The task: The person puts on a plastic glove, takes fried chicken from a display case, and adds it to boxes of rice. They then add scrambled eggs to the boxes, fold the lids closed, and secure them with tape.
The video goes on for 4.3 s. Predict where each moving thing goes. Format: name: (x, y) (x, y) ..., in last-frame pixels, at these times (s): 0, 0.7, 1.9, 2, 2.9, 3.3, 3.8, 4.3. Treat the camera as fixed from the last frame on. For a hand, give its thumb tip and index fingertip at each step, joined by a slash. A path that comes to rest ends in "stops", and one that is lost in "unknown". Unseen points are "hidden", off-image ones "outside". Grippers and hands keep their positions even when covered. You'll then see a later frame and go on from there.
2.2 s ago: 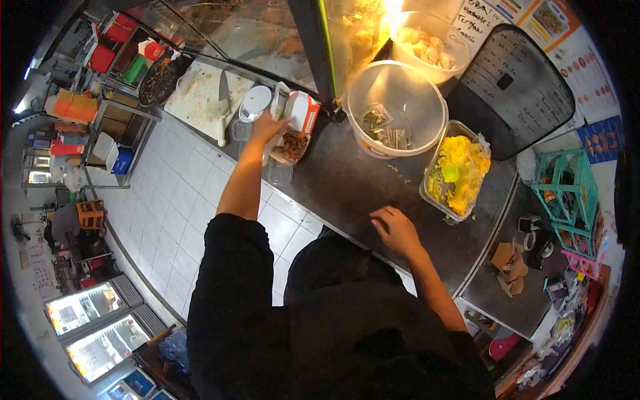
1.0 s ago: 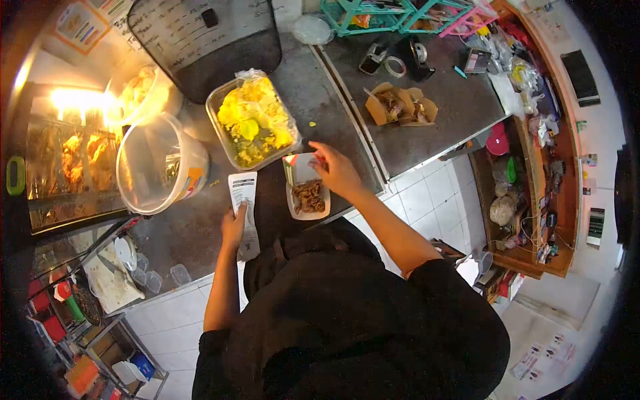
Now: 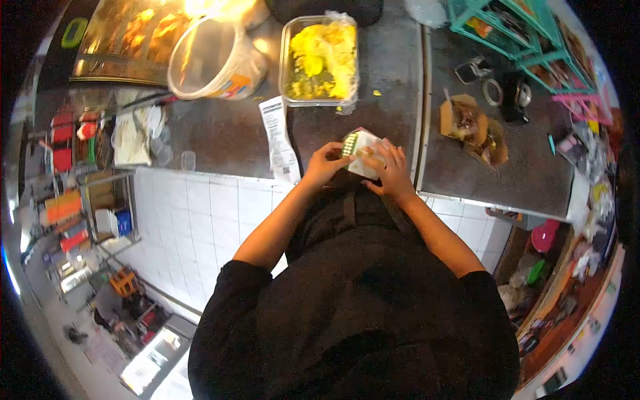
white and orange printed food box: (364, 153) (339, 143) (280, 149) stops
small clear plastic container: (188, 160) (188, 160) (190, 165) (193, 162) (155, 172) (117, 227) (104, 232) (90, 230)
small clear plastic container: (165, 155) (165, 155) (156, 155) (149, 156) (147, 171) (111, 229) (101, 233) (86, 232)
small clear plastic container: (157, 146) (157, 146) (157, 146) (157, 146) (157, 146) (161, 144) (102, 179) (85, 232)
left hand: (351, 158)/(344, 147) (337, 159)/(335, 137) (164, 154)/(146, 154) (156, 153)/(140, 155) (143, 178)/(150, 165) (106, 228)/(113, 222) (99, 235)/(97, 227) (86, 234)/(87, 232)
right hand: (368, 183)/(365, 158) (348, 167)/(339, 142) (185, 164)/(177, 154) (188, 159)/(178, 151) (143, 132)/(138, 130) (162, 145)/(157, 135) (102, 180)/(100, 173) (84, 233)/(84, 232)

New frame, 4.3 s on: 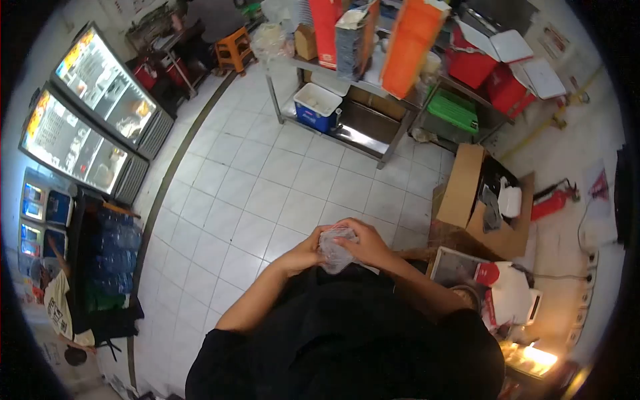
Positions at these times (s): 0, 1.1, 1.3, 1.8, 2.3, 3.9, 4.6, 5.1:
small clear plastic container: (336, 250) (392, 10) hidden hidden hidden hidden hidden hidden
small clear plastic container: (336, 250) (400, 17) hidden hidden hidden hidden hidden hidden
small clear plastic container: (338, 243) (395, 13) hidden hidden hidden hidden hidden hidden
left hand: (330, 259)/(334, 230) (249, 159)/(244, 159) (268, 209)/(268, 219) (285, 244)/(282, 248) (327, 317)/(328, 318) outside outside unknown
right hand: (337, 242)/(339, 228) (393, 12)/(395, 11) (397, 21)/(398, 21) outside (129, 164)/(132, 164) (208, 393)/(208, 389) outside outside

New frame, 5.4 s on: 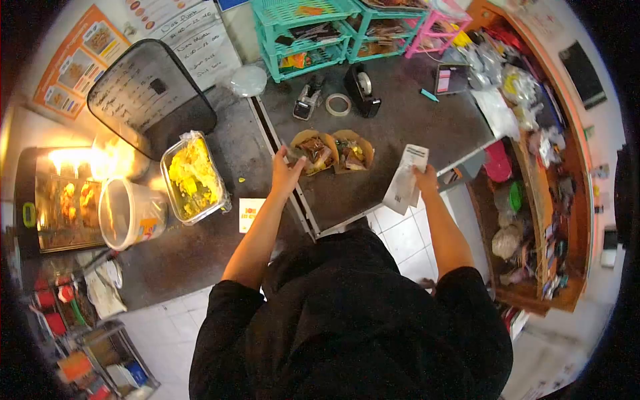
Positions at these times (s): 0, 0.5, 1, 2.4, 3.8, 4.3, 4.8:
long paper receipts: (406, 178) (424, 137) stops
brown kraft takeaway box: (352, 152) (349, 153) (367, 156) (377, 161) (371, 164) stops
left hand: (303, 157)/(284, 146) (305, 173)/(297, 175) (364, 177)/(350, 158) (378, 157)/(382, 140) (377, 157)/(376, 154) (377, 156)/(377, 153) (368, 157)/(367, 153)
right hand: (412, 165)/(419, 164) (363, 138)/(362, 129) (390, 148)/(390, 148) (388, 163)/(392, 155) (380, 166)/(382, 166) (378, 164)/(381, 162) (376, 153)/(377, 154)

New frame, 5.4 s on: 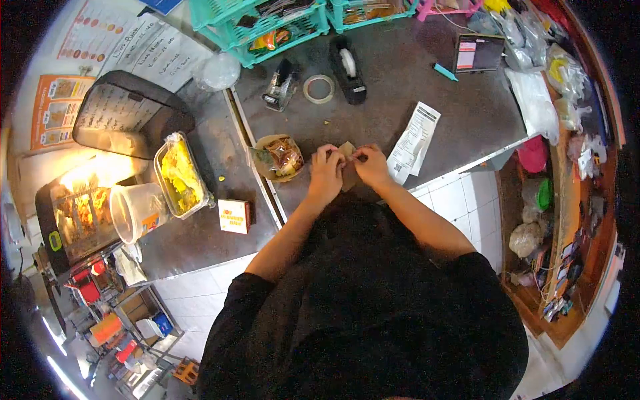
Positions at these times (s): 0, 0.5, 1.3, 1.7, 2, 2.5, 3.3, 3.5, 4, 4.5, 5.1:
brown kraft takeaway box: (347, 165) (372, 145) (394, 135) stops
brown kraft takeaway box: (279, 158) (277, 158) (298, 147) (300, 149) (300, 153) (301, 152) (299, 152) (300, 151) (301, 151) (310, 152) (324, 160)
left hand: (338, 166)/(341, 159) (265, 167)/(251, 160) (297, 171)/(291, 147) (296, 160)/(294, 144) (296, 158)/(293, 150) (293, 153)/(291, 150) (292, 152)/(291, 149) (293, 152)/(291, 149) (298, 152)/(293, 149) (308, 161)/(305, 158) (317, 167)/(316, 163)
right hand: (353, 158)/(355, 155) (354, 165)/(350, 135) (308, 161)/(303, 132) (310, 154)/(306, 128) (313, 159)/(315, 149) (313, 158)/(316, 151) (307, 154)/(312, 151) (306, 153)/(312, 151) (303, 144)/(307, 143) (314, 150)/(318, 149) (327, 155)/(334, 154)

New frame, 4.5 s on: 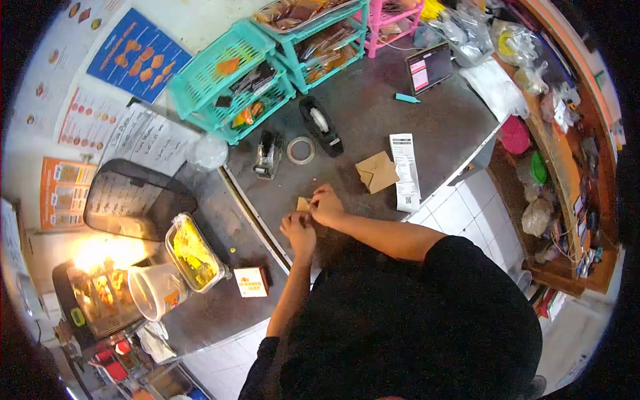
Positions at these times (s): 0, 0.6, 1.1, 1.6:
brown kraft takeaway box: (306, 209) (320, 213) (323, 216) (322, 210)
left hand: (307, 218)/(304, 216) (316, 221)/(314, 217) (316, 218)/(314, 214) (267, 272)/(238, 269)
right hand: (310, 206)/(313, 205) (323, 208)/(329, 205) (323, 208)/(328, 204) (321, 245)/(304, 227)

